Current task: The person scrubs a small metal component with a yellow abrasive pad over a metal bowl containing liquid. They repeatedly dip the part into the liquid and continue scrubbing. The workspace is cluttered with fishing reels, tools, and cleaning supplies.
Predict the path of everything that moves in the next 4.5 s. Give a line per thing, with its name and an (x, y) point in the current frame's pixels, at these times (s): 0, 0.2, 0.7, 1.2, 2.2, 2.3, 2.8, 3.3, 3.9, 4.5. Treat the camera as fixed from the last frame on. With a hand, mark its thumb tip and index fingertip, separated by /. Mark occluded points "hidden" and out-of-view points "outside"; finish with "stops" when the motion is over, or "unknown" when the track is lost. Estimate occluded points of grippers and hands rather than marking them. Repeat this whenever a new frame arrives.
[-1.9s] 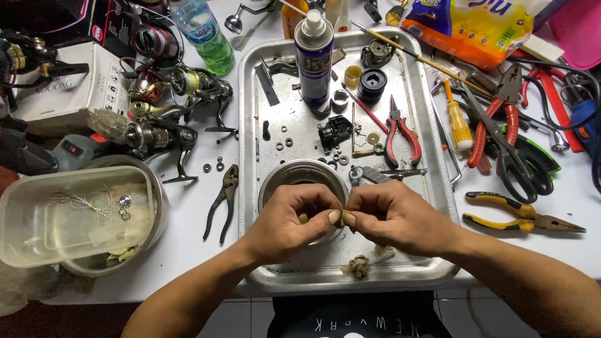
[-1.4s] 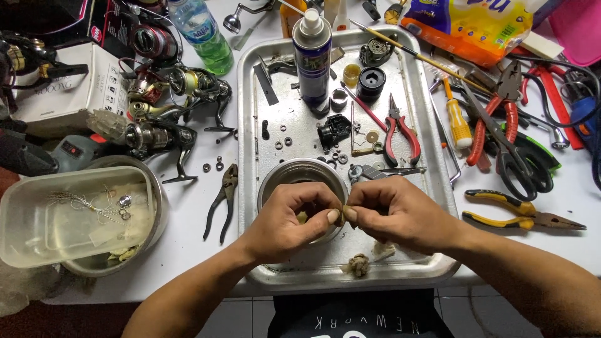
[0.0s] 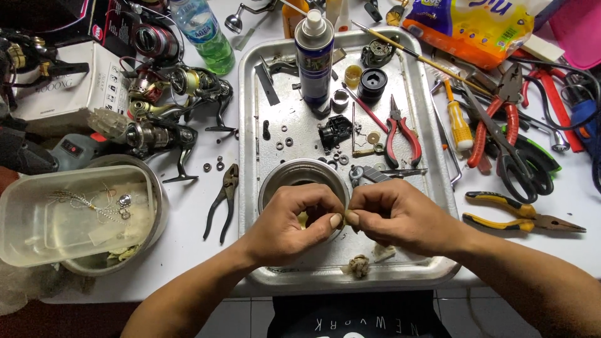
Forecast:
yellow abrasive pad: (347, 213) (355, 197) (346, 218) (344, 218) (356, 210) (355, 209) (354, 203) (346, 214) (342, 223) (342, 222)
left hand: (341, 213)/(345, 219) (339, 213)/(344, 218) (340, 216)/(341, 222) (339, 214)/(339, 223) (337, 216)/(339, 224) (336, 213)/(338, 221) (336, 213)/(339, 217) (335, 218)/(338, 221) (333, 221)/(337, 224) (333, 224)/(337, 225)
right hand: (347, 217)/(351, 232) (353, 201)/(357, 215) (346, 222)/(353, 234) (344, 223)/(354, 236) (345, 218)/(347, 220) (345, 218)/(347, 221) (344, 211)/(349, 218) (345, 215)/(349, 230) (342, 222)/(348, 235) (342, 225)/(348, 237)

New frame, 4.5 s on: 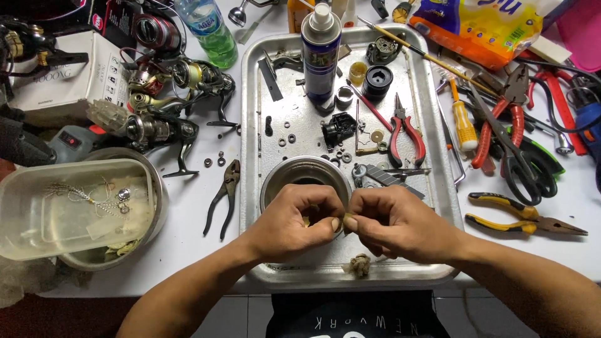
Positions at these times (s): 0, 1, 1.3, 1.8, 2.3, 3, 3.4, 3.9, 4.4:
yellow abrasive pad: (347, 221) (347, 222) (345, 224) (351, 211) (345, 215) stops

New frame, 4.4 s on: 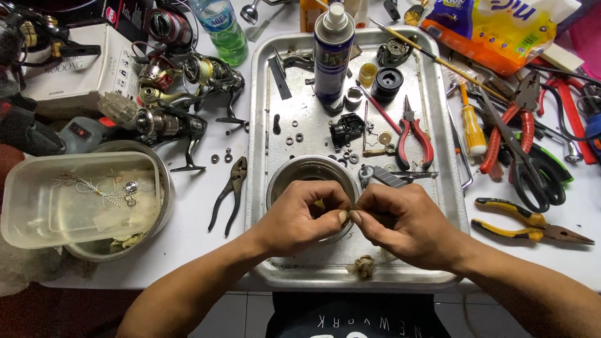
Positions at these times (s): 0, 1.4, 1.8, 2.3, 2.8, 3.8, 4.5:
yellow abrasive pad: (354, 210) (364, 201) (359, 207) (357, 210) (359, 206) (368, 194) (359, 203)
right hand: (357, 213)/(363, 226) (365, 208)/(368, 219) (358, 212)/(362, 225) (355, 216)/(360, 229) (360, 213)/(364, 226) (367, 196)/(370, 212) (358, 206)/(362, 221)

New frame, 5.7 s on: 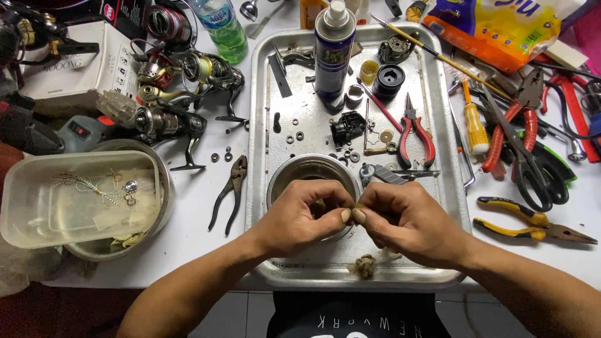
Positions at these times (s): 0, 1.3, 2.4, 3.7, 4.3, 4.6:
yellow abrasive pad: (360, 207) (374, 189) (368, 203) (358, 206) stops
right hand: (357, 215)/(362, 230) (371, 195)/(371, 209) (359, 214)/(359, 217) (356, 213)/(359, 224) (358, 211)/(363, 225) (358, 209)/(364, 221)

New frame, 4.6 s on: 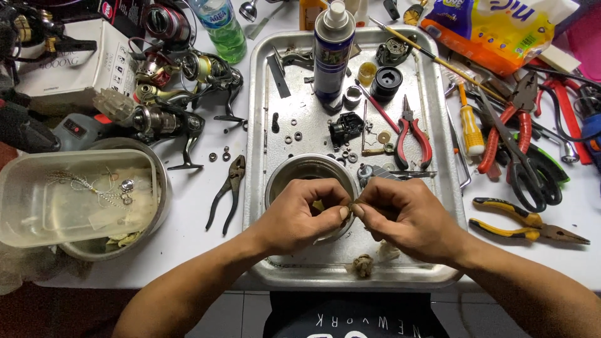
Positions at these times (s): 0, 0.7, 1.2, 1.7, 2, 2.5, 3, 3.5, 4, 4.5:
yellow abrasive pad: (357, 204) (357, 203) (357, 206) (360, 202) (355, 207) (354, 205) (359, 201) (356, 206) (365, 193) (365, 202)

